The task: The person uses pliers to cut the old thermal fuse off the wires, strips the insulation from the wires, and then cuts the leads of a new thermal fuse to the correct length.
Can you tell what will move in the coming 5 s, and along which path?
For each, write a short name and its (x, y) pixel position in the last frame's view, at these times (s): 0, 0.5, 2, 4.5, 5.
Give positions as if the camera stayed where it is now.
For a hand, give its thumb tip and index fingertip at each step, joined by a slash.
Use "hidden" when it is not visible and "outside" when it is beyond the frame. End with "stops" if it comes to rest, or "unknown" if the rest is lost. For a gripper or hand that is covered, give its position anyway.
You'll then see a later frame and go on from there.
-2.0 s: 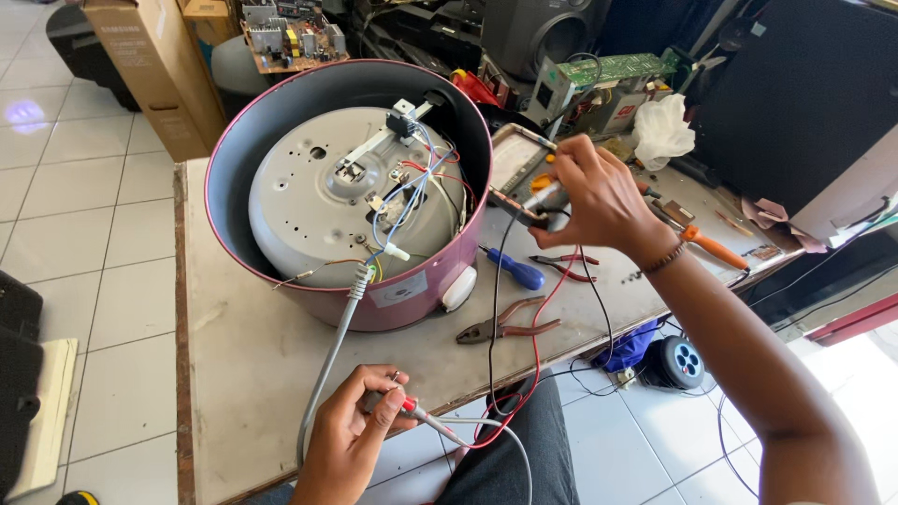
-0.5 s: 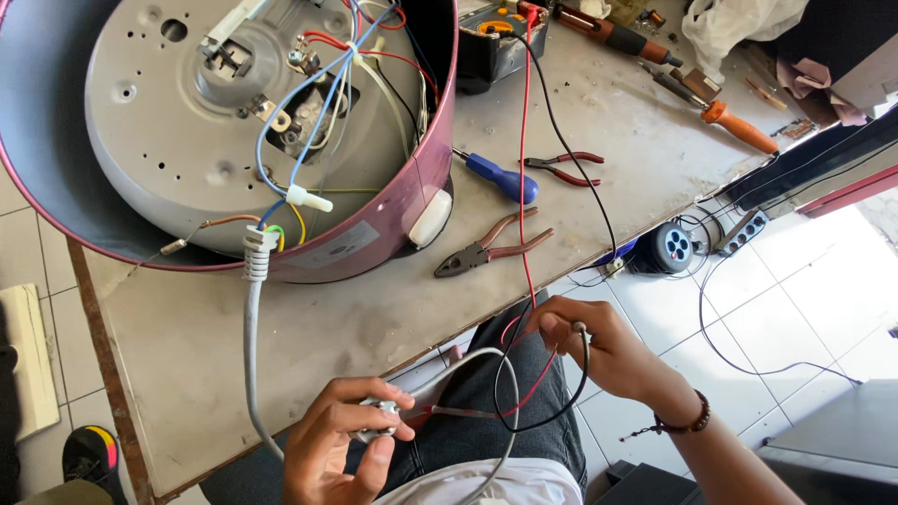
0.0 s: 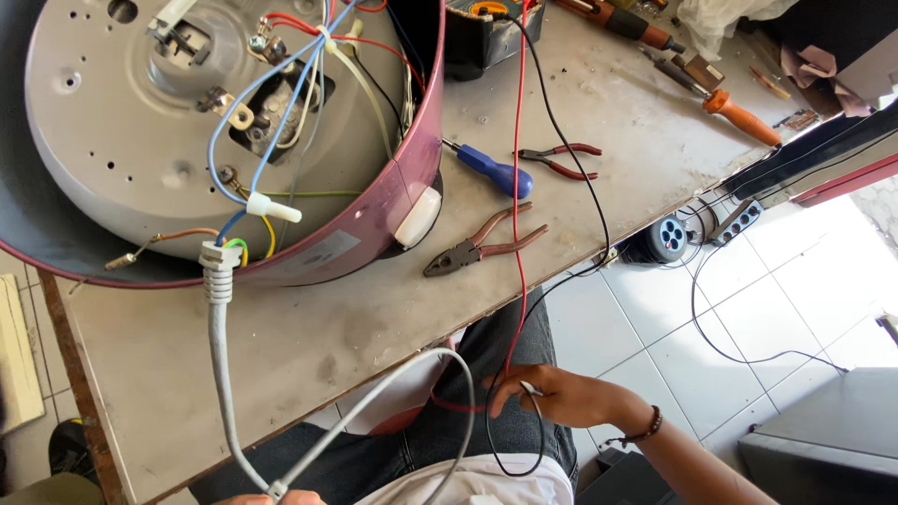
test probe with black lead: (525, 387) (493, 344) (675, 228) (628, 182) (670, 231)
grey power cord with plug: (271, 435) (298, 416) (318, 391) (349, 360) (349, 360)
right hand: (524, 396)/(486, 411) (497, 368)/(469, 354) (676, 213)/(629, 188) (667, 184)/(653, 159) (658, 238)/(656, 218)

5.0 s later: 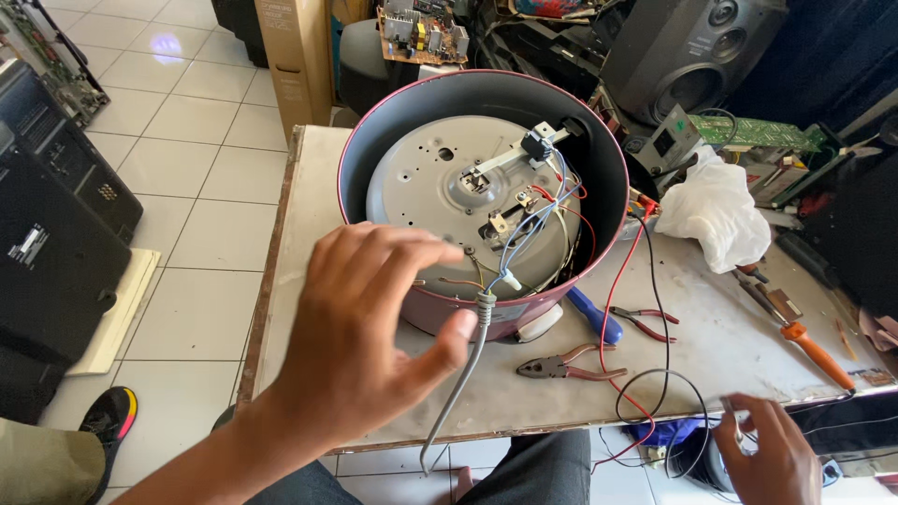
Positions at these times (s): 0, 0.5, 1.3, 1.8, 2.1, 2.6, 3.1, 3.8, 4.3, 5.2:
small red-handled cutting pliers: (643, 320) (643, 320) (643, 320) (643, 320) (643, 320) (643, 320) (643, 320) (643, 320) (625, 317) (543, 304)
thermal fuse on brown wire: (420, 282) (446, 288) (423, 299) (420, 299) (427, 298) (462, 300) (451, 276) (421, 290) (431, 266) (414, 282)
left hand: (461, 313)/(452, 262) (461, 289)/(463, 296) (435, 287)/(440, 287) (439, 292)/(442, 288) (423, 289)/(442, 287) (449, 269)/(466, 304) (453, 251)/(457, 285) (447, 282)/(445, 306) (444, 256)/(448, 268) (411, 273)/(424, 290)
right hand: (719, 420)/(719, 401) (667, 492)/(648, 479) (554, 368)/(550, 339) (559, 369)/(553, 340) (559, 369)/(554, 340) (557, 370)/(556, 341) (560, 375)/(557, 348) (581, 385)/(577, 357) (629, 336)/(629, 298) (558, 322)/(524, 273)

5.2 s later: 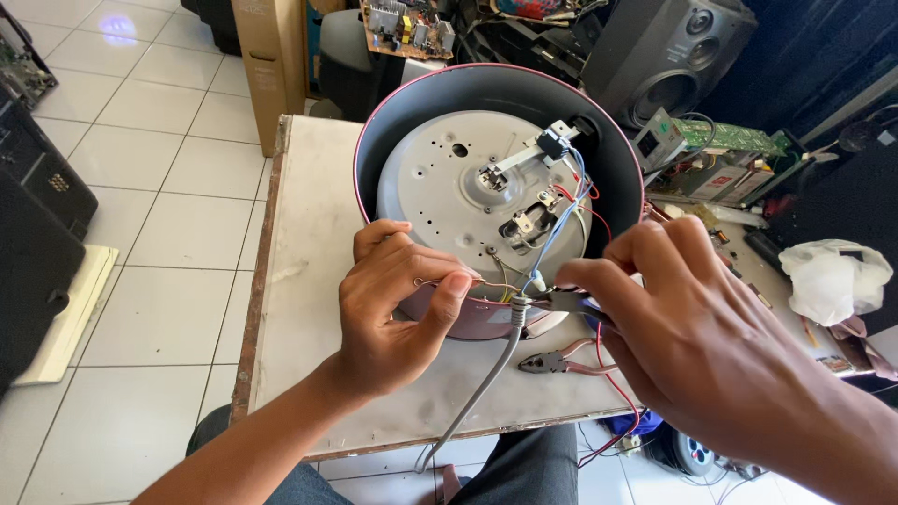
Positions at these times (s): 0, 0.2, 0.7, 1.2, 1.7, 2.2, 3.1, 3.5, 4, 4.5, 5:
small red-handled cutting pliers: (572, 302) (539, 281) (524, 287) (533, 292) (540, 344) (536, 342) (540, 341) (535, 331) (516, 367) (485, 354) (509, 349)
thermal fuse on brown wire: (452, 281) (446, 277) (445, 281) (446, 286) (483, 297) (481, 296) (482, 301) (478, 300) (507, 309) (495, 326) (525, 319)
left hand: (459, 271)/(466, 288) (450, 270)/(461, 286) (451, 274)/(464, 289) (459, 275)/(460, 298) (480, 299)/(483, 297) (475, 299)/(481, 296) (481, 309)/(486, 300) (475, 306)/(482, 299) (510, 314)/(501, 352) (484, 310)/(471, 398) (503, 342)/(509, 305)
right hand: (594, 319)/(561, 271) (561, 297)/(540, 253) (555, 298)/(556, 285) (565, 299)/(560, 281) (529, 374)/(490, 393) (520, 367)/(491, 394) (524, 363)/(520, 413) (527, 355)/(549, 402) (492, 366)/(493, 407) (474, 355)/(445, 364) (496, 354)/(497, 403)

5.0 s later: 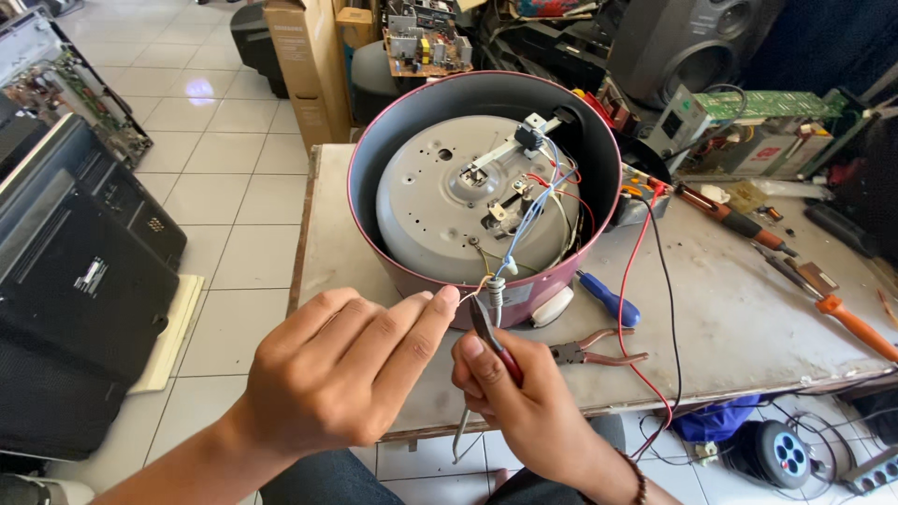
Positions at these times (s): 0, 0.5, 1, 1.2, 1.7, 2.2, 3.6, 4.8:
small red-handled cutting pliers: (488, 337) (501, 336) (501, 335) (493, 335) (530, 352) (495, 284) (503, 332) (488, 333)
thermal fuse on brown wire: (457, 300) (461, 319) (458, 317) (452, 314) (426, 301) (422, 295) (437, 318) (435, 310)
left hand: (435, 321)/(446, 289) (414, 378)/(434, 350) (428, 362)/(427, 343) (440, 363)/(422, 343) (404, 334)/(395, 326) (387, 308)/(388, 315) (420, 359)/(412, 345) (413, 332)/(410, 347)
right hand: (468, 340)/(477, 387) (482, 344)/(500, 393) (481, 341)/(496, 389) (472, 343)/(491, 390) (523, 358)/(501, 329) (522, 267)/(517, 253) (482, 349)/(481, 402) (458, 338)/(480, 389)

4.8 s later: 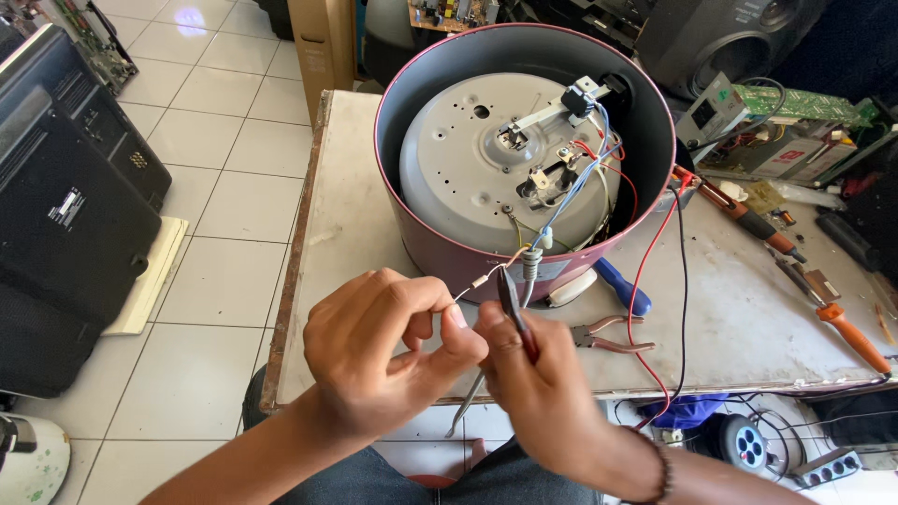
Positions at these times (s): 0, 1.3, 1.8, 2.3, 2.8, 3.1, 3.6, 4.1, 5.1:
small red-handled cutting pliers: (514, 311) (536, 278) (528, 261) (531, 273) (531, 269) (531, 270) (535, 266) (532, 266) (534, 254)
thermal fuse on brown wire: (480, 281) (445, 240) (453, 270) (473, 272) (473, 268) (471, 270) (470, 270) (475, 262) (473, 260)
left hand: (454, 303)/(447, 318) (443, 267)/(440, 237) (471, 268)/(481, 269) (475, 269)/(493, 276) (474, 271)/(485, 270) (472, 278)/(480, 271) (470, 273)/(485, 271) (470, 258)/(491, 272) (469, 258)/(493, 270)
right hand: (482, 313)/(500, 369) (558, 265)/(575, 258) (555, 249)/(584, 249) (568, 256)/(574, 242) (563, 260)/(588, 262) (561, 269)/(588, 268) (561, 257)/(586, 254) (609, 195)/(582, 203) (619, 182)/(583, 203)

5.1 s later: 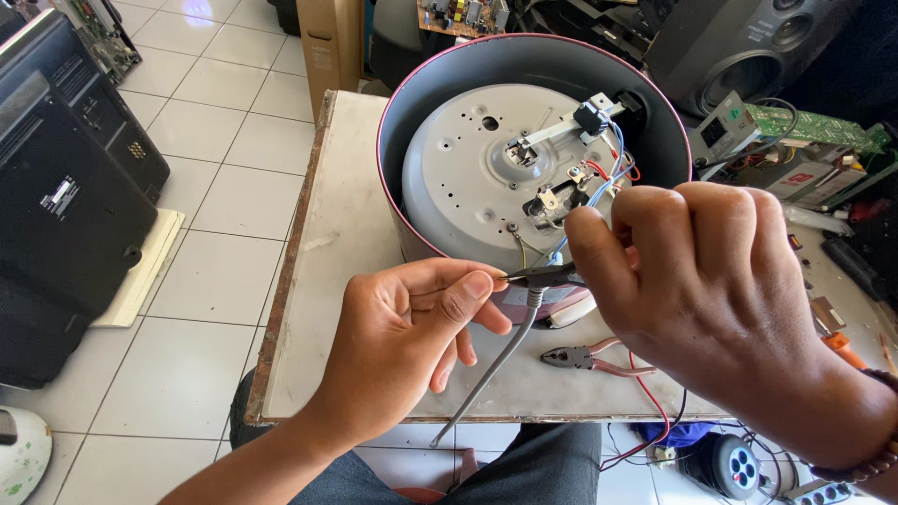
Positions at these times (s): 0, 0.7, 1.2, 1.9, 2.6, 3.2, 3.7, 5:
small red-handled cutting pliers: (550, 276) (552, 265) (409, 292) (618, 316) (556, 249) (555, 252) (550, 253) (546, 253)
thermal fuse on brown wire: (485, 279) (484, 271) (451, 271) (443, 283) (461, 259) (452, 263) (460, 256) (444, 250)
left hand: (483, 278)/(505, 290) (483, 273)/(500, 283) (457, 272)/(446, 270) (454, 284)/(439, 285) (479, 245)/(497, 256) (471, 268)/(488, 263) (471, 255)/(494, 257) (451, 254)/(468, 247)
right hand: (647, 205)/(606, 226) (649, 195)/(616, 208) (648, 258)/(647, 266) (641, 266)/(624, 264) (597, 244)/(567, 205) (557, 270)/(550, 251) (550, 273)/(577, 260) (557, 267)/(590, 256)

